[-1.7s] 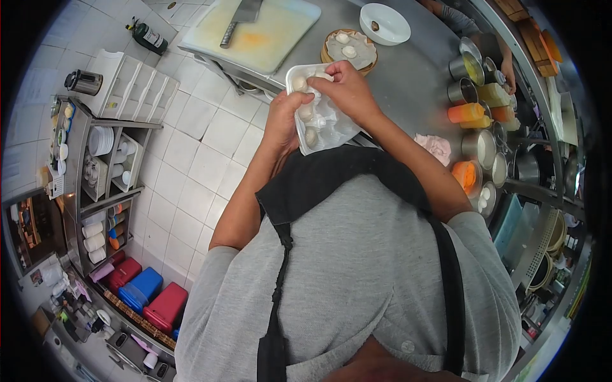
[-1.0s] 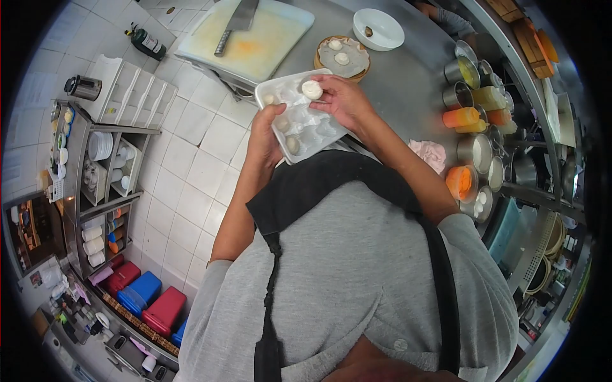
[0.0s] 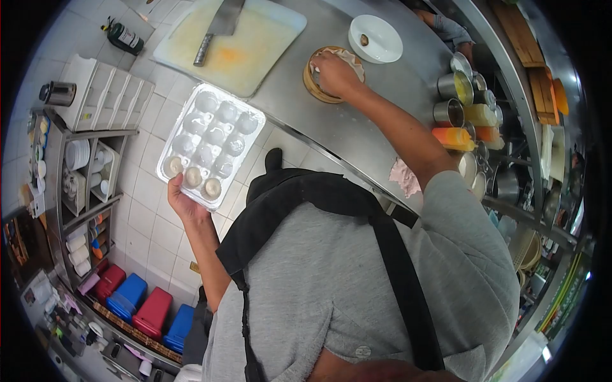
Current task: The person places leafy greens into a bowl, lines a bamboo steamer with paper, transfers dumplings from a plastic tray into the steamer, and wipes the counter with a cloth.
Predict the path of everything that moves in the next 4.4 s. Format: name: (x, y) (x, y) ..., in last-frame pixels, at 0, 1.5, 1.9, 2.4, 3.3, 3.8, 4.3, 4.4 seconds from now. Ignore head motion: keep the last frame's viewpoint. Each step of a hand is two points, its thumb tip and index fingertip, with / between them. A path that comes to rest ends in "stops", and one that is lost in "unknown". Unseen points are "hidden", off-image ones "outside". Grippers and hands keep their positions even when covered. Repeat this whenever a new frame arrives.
white plastic dumpling tray: (211, 145) (252, 125) (289, 132) (303, 117) (316, 120) (330, 120) (338, 144) (336, 146)
left hand: (179, 175)/(184, 156) (212, 142)/(225, 129) (240, 131)/(256, 121) (239, 118)/(276, 101) (252, 102)/(298, 87) (279, 116)/(286, 101) (300, 117)/(302, 112) (301, 121)/(302, 116)
right hand: (325, 71)/(316, 64) (295, 80)/(289, 62) (275, 123)/(266, 105) (327, 102)/(329, 61) (332, 123)/(343, 71) (386, 98)/(396, 71) (318, 129)/(323, 105) (316, 132)/(323, 107)

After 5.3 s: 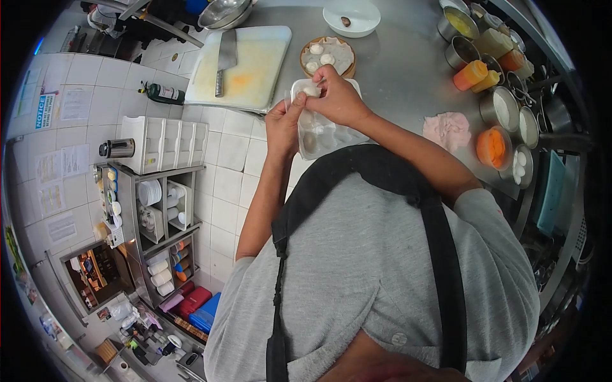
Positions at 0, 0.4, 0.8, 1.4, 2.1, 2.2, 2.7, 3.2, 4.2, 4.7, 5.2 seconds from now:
white plastic dumpling tray: (330, 122) (329, 124) (317, 116) (267, 134) (267, 127) (267, 128) (267, 127) (266, 127) (276, 91) (284, 102) (282, 98)
white dumpling: (312, 90) (308, 96) (312, 82) (324, 64) (325, 73) stops
white dumpling: (295, 119) (295, 119) (295, 119) (295, 119) (295, 119) (295, 119) (295, 119) (295, 119) (295, 119) (295, 119) (275, 114)
left hand: (300, 95)/(307, 100) (299, 98)/(303, 104) (278, 101)/(289, 102) (226, 148)/(240, 140) (225, 140)/(238, 133) (225, 141)/(239, 133) (225, 140)/(238, 132) (224, 140)/(239, 131) (239, 122)/(256, 113) (247, 120)/(268, 116) (254, 106)/(274, 108)
right hand: (308, 100)/(318, 81) (309, 104)/(313, 91) (313, 83)/(311, 74) (325, 70)/(322, 63) (327, 66)/(331, 63) (327, 65)/(330, 64) (331, 72)/(318, 72) (323, 75)/(318, 74) (262, 121)/(253, 97) (277, 126)/(266, 105) (279, 127)/(268, 107)

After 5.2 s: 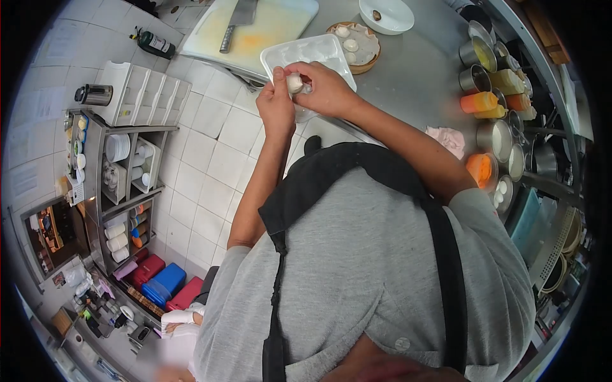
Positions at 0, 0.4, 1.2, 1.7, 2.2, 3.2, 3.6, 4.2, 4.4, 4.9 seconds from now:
white plastic dumpling tray: (308, 69) (317, 70) (278, 90) (260, 106) (259, 98) (287, 46) (279, 40) (289, 48) (290, 44) (298, 55)
white dumpling: (295, 83) (302, 81) (377, 41) (359, 36) (357, 35) (361, 37) stops
white dumpling: (260, 130) (260, 130) (260, 130) (260, 130) (260, 130) (260, 130) (260, 130) (281, 76) (280, 75) (287, 91)
left hand: (276, 69)/(294, 77) (287, 63)/(297, 74) (238, 101)/(253, 98) (223, 123)/(237, 117) (221, 115)/(237, 110) (253, 75)/(277, 75) (253, 75)/(279, 75) (257, 61)/(279, 68) (255, 57)/(279, 66) (261, 75)/(289, 84)
right hand: (295, 98)/(289, 74) (300, 93)/(299, 73) (367, 48)/(370, 36) (364, 40)/(357, 35) (365, 38)/(355, 33) (319, 82)/(313, 78) (292, 88)/(283, 71) (284, 88)/(292, 63) (287, 87)/(287, 60) (294, 105)/(287, 85)

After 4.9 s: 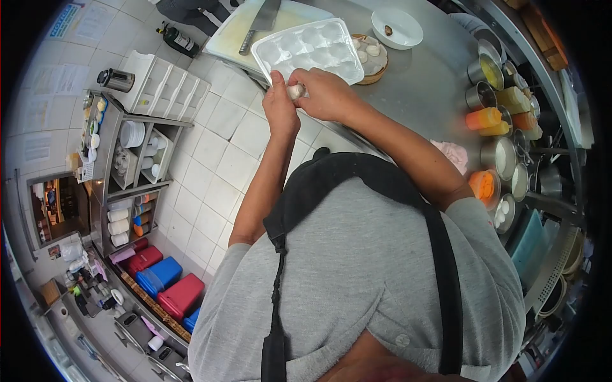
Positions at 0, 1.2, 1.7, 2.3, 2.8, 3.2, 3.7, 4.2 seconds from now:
white plastic dumpling tray: (307, 57) (297, 39) (306, 40) (304, 45) (247, 72) (232, 96) (226, 90) (226, 81)
white dumpling: (295, 91) (288, 80) (291, 81) (291, 74) (341, 57) (368, 50) (369, 63) (377, 65)
left hand: (272, 72)/(297, 83) (263, 60)/(287, 63) (272, 54)/(287, 72) (265, 49)/(277, 68) (215, 94)/(223, 98) (204, 120)/(213, 122) (199, 113)/(207, 115) (196, 103)/(206, 104)
right hand: (299, 102)/(295, 83) (295, 92)/(285, 73) (297, 92)/(294, 77) (294, 87)/(296, 71) (332, 82)/(331, 80) (368, 59)/(367, 49) (376, 65)/(372, 58) (387, 63)/(391, 64)

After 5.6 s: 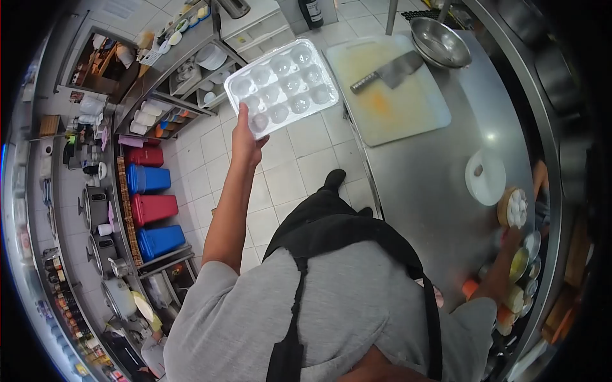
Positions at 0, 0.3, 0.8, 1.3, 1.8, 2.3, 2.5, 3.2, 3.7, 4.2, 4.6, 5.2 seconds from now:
white plastic dumpling tray: (281, 88) (266, 63) (313, 31) hidden hidden hidden hidden hidden hidden hidden hidden hidden
pink cloth: (435, 294) (435, 294) (435, 294) (435, 294) (427, 295) (434, 231) (411, 229) (458, 260) (499, 217) (420, 185) (411, 307) (432, 302)
left hand: (241, 102)/(255, 106) (242, 75)/(248, 82) (301, 39)/(301, 44) (314, 92)/(313, 98) (289, 143)/(287, 144) (281, 179)/(288, 171) (290, 172)/(300, 165) (281, 168)/(287, 162) (271, 173)/(274, 167) (285, 161)/(291, 157) (338, 174)/(338, 167) (320, 191)/(322, 186)
right hand: (516, 223)/(512, 224) (512, 230)/(508, 232) (445, 273)/(441, 273) (423, 287)/(418, 292) (429, 302)/(435, 308) (427, 238)/(443, 242) (400, 240)/(420, 238) (467, 262)/(475, 270) (506, 219)/(512, 220) (415, 196)/(429, 192) (414, 315)/(424, 318) (437, 303)/(443, 313)

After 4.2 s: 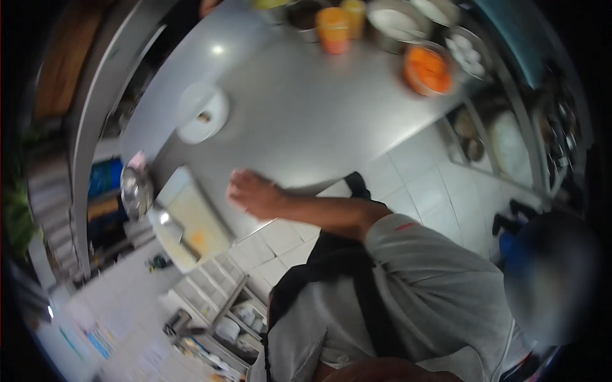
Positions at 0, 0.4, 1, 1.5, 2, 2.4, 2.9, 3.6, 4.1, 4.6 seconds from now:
pink cloth: (241, 188) (396, 120) (380, 92) (305, 136) (238, 63) (206, 179) (220, 54) (179, 155) (233, 133) (246, 196)
white bowl: (202, 113) (202, 113) (202, 113) (202, 113) (200, 114) (161, 157) (201, 245) (216, 251) (191, 247) (189, 151)
left hand: (280, 287)/(278, 281) (270, 253)/(269, 248) (288, 269)/(288, 262) (205, 159)/(213, 157) (195, 135)/(199, 132) (157, 180)/(152, 172) (200, 266)/(191, 253) (219, 272)/(209, 261) (192, 268)/(182, 257) (184, 177)/(176, 167)
right hand: (247, 198)/(235, 188) (402, 121)/(401, 103) (372, 95)/(385, 76) (297, 159)/(289, 137) (226, 78)/(224, 62) (205, 189)/(198, 179) (201, 68)/(200, 51) (171, 167)/(171, 166) (229, 144)/(222, 138) (240, 209)/(233, 202)

